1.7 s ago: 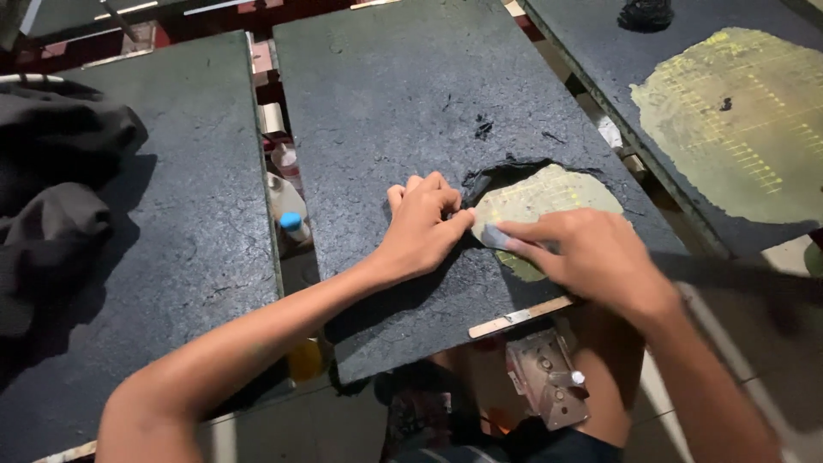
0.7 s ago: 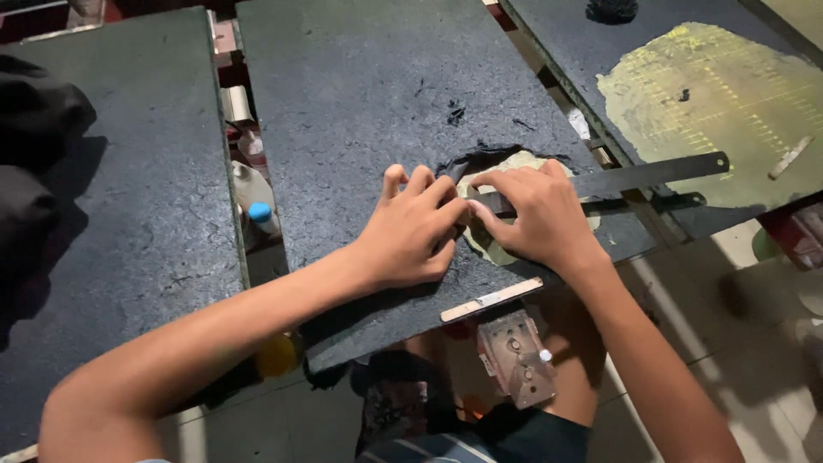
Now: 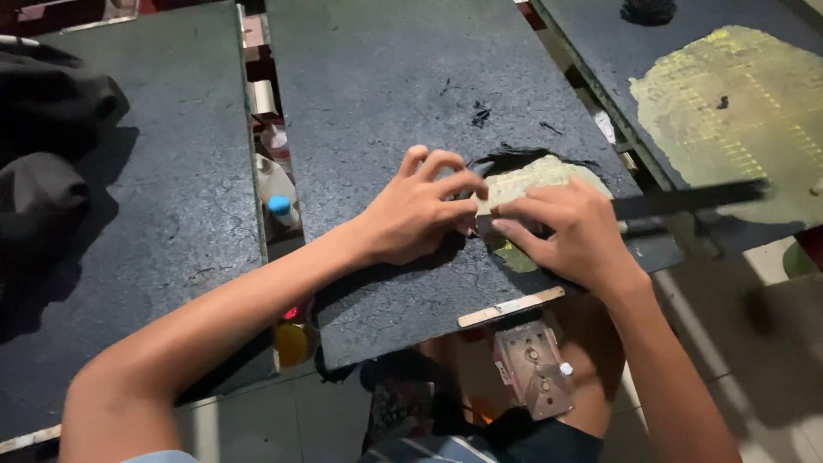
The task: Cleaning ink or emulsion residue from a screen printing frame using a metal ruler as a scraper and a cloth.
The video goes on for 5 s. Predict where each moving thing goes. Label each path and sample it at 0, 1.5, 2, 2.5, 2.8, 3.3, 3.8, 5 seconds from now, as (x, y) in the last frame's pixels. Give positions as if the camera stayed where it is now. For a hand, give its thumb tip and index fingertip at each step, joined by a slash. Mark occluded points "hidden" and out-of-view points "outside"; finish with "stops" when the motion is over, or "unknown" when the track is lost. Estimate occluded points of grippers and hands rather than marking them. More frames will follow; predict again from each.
long metal ruler: (628, 207) (590, 184) (603, 171) (587, 164) (587, 182) (640, 188) (640, 192) (664, 255)
left hand: (479, 226)/(464, 219) (474, 212)/(457, 207) (472, 213)/(455, 211) (474, 213)/(458, 213) (474, 215)/(459, 213) (492, 249)/(496, 240) (505, 249)/(494, 243) (497, 244)/(497, 247)
right hand: (496, 222)/(502, 216) (490, 216)/(480, 189) (511, 198)/(495, 162) (490, 206)/(476, 182) (491, 208)/(483, 178) (551, 165)/(557, 144) (544, 170)/(546, 147) (524, 213)/(525, 178)

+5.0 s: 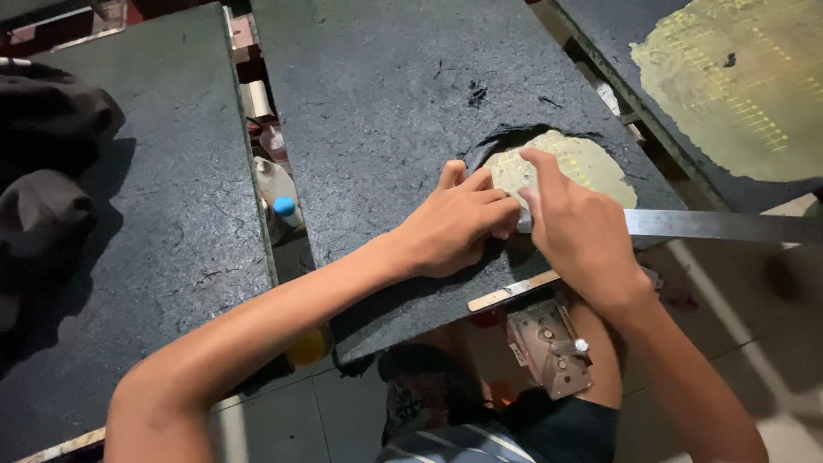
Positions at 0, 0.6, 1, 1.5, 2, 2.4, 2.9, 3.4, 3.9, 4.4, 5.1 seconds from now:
long metal ruler: (675, 224) (677, 243) (667, 211) (702, 256) (686, 244) (667, 241) (666, 226) (653, 233) (654, 209) (660, 190) (651, 202)
left hand: (501, 226)/(502, 229) (488, 227)/(497, 227) (502, 225)/(499, 223) (505, 224)/(514, 212) (497, 237)/(489, 231) (478, 228)/(487, 228) (493, 220)/(489, 224) (461, 219)/(496, 228) (489, 218)/(488, 227) (474, 226)/(487, 225) (475, 219)/(484, 224)
right hand: (527, 192)/(525, 156) (521, 199)/(520, 160) (530, 194)/(525, 164) (554, 202)/(568, 179) (524, 209)/(569, 205) (527, 205)/(531, 186) (524, 214)/(527, 196) (521, 225)/(537, 223) (523, 200)/(525, 183) (532, 215)/(536, 203) (518, 192)/(528, 181)

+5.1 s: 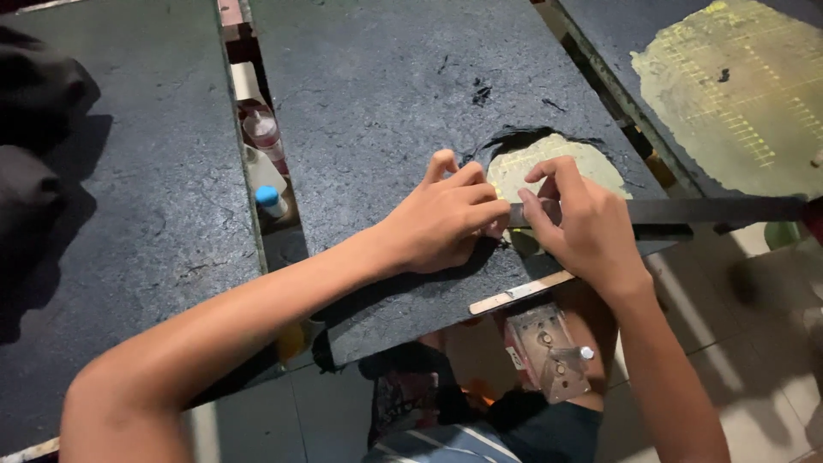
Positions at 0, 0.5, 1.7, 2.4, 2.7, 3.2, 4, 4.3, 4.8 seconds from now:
long metal ruler: (658, 211) (660, 204) (659, 210) (652, 215) (651, 216) (651, 216) (651, 215) (652, 216) (670, 237)
left hand: (479, 220)/(491, 226) (478, 224)/(489, 227) (486, 226)/(491, 226) (486, 224)/(489, 226) (483, 222)/(489, 225) (484, 221)/(489, 226) (480, 223)/(489, 226) (488, 228)/(493, 231) (496, 250)/(500, 227)
right hand: (524, 194)/(535, 184) (525, 204)/(529, 195) (524, 197)/(535, 181) (525, 195)/(535, 179) (525, 194)/(534, 179) (526, 194)/(535, 177) (529, 193)/(536, 175) (526, 192)/(536, 174) (559, 179)/(566, 175)

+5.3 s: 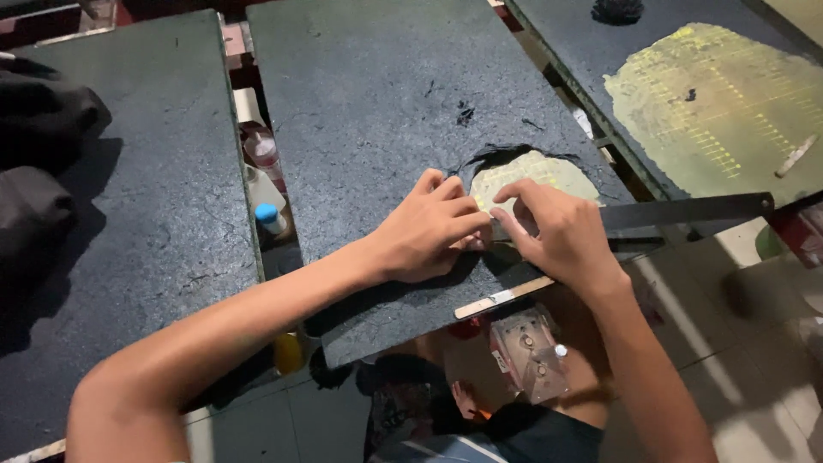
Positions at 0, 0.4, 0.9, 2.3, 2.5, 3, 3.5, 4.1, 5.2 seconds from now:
long metal ruler: (630, 215) (646, 209) (606, 202) (608, 217) (612, 215) (622, 239) (623, 227) (613, 231) (639, 223)
right hand: (501, 211)/(502, 200) (502, 224)/(501, 213) (497, 224)/(499, 211) (512, 238)/(513, 228) (502, 221)/(502, 215) (504, 231)/(507, 225) (496, 227)/(506, 213) (503, 219)/(508, 212) (508, 216)/(513, 214)

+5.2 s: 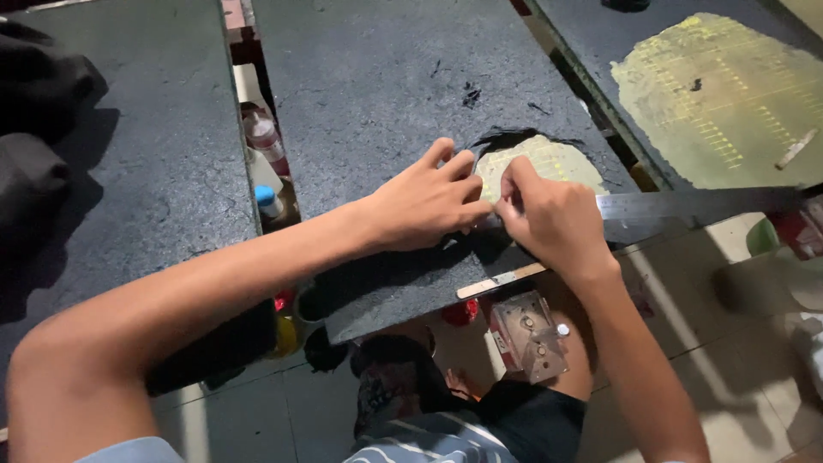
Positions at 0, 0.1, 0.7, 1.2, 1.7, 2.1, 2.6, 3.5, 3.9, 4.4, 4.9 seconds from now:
long metal ruler: (643, 206) (645, 196) (639, 241) (634, 242) (636, 248) (638, 237) (638, 237) (622, 248) (615, 243) (632, 233) (628, 221)
left hand: (472, 223)/(473, 211) (472, 223)/(465, 209) (453, 207)/(455, 214) (462, 212)/(457, 211) (459, 211)/(451, 208) (448, 214)/(447, 207) (462, 219)/(451, 213) (487, 210)/(451, 208) (471, 203)/(450, 205) (462, 197)/(437, 202) (455, 190)/(433, 202)
right hand: (512, 197)/(517, 194) (498, 193)/(505, 193) (503, 207)/(504, 209) (500, 188)/(500, 190) (497, 196)/(496, 196) (498, 187)/(496, 192) (520, 188)/(517, 188) (519, 186)/(517, 178) (506, 179)/(518, 166) (484, 165)/(495, 160) (488, 163)/(499, 153)

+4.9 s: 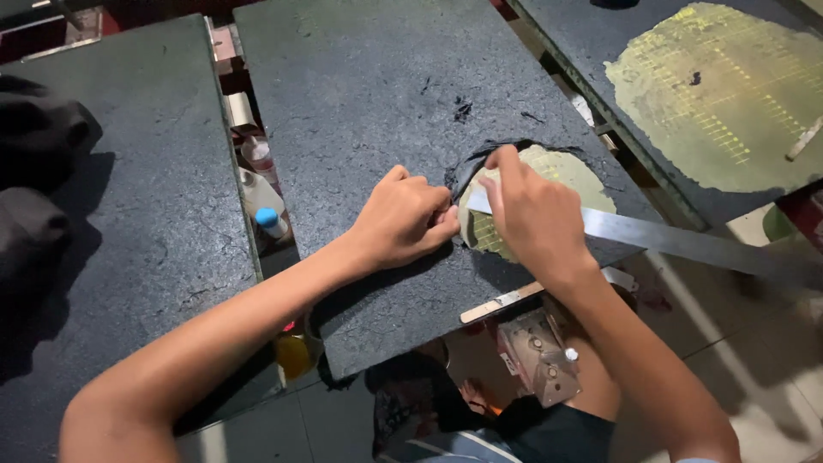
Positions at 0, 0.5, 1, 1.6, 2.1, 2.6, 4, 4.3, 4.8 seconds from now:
long metal ruler: (637, 233) (632, 217) (640, 221) (667, 208) (691, 226) (627, 180) (654, 182) (656, 177) (659, 152)
left hand: (454, 210)/(432, 224) (453, 207)/(432, 223) (446, 211)/(429, 225) (444, 164)/(415, 198) (500, 201)/(424, 192) (456, 190)/(430, 193) (460, 162)/(410, 205) (508, 182)/(457, 157) (500, 127)/(474, 136)
right hand: (486, 180)/(496, 170) (482, 181)/(487, 163) (486, 193)/(486, 177) (507, 206)/(566, 202) (538, 221)/(566, 194) (494, 222)/(495, 190) (531, 155)/(549, 147) (535, 143)/(556, 145) (534, 125)/(544, 120)

